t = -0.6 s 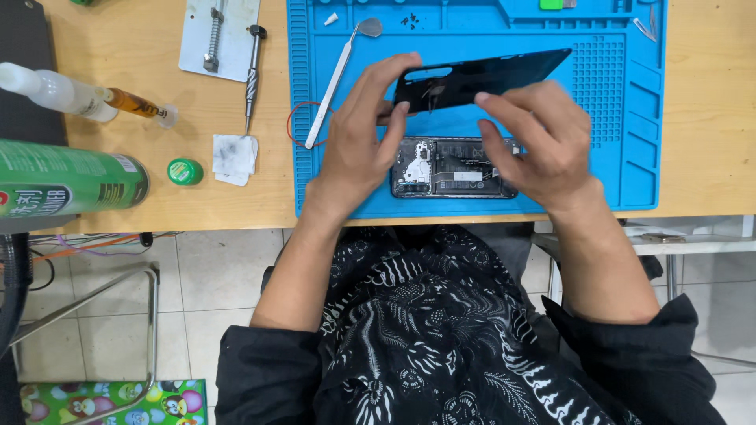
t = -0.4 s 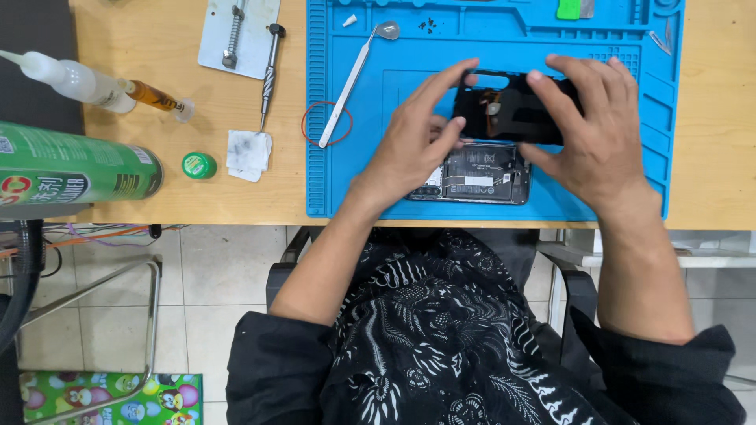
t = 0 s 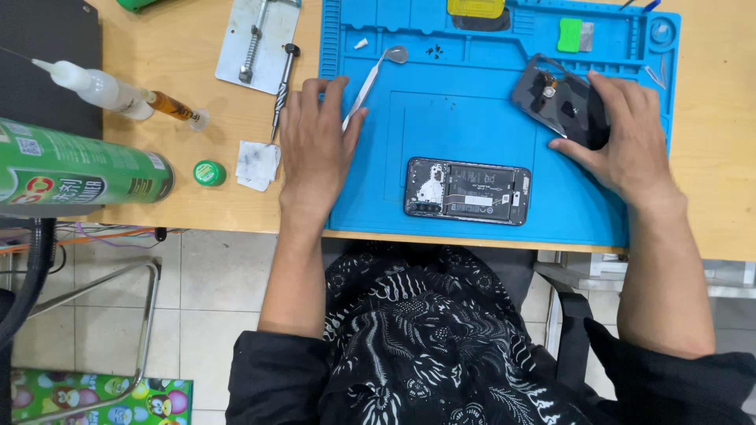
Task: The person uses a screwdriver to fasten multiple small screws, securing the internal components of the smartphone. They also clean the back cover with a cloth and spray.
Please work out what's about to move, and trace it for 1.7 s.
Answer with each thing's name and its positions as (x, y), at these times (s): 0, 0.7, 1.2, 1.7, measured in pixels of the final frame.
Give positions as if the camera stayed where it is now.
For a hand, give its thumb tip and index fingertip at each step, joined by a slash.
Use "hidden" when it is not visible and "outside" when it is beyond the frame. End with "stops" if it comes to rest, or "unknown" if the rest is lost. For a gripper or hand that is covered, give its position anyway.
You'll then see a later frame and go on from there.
left hand: (365, 115)/(348, 87) (227, 180)/(194, 162) (246, 167)/(216, 147) (248, 170)/(222, 148)
right hand: (556, 153)/(595, 79) (586, 130)/(617, 92) (596, 126)/(624, 93) (598, 126)/(627, 94)

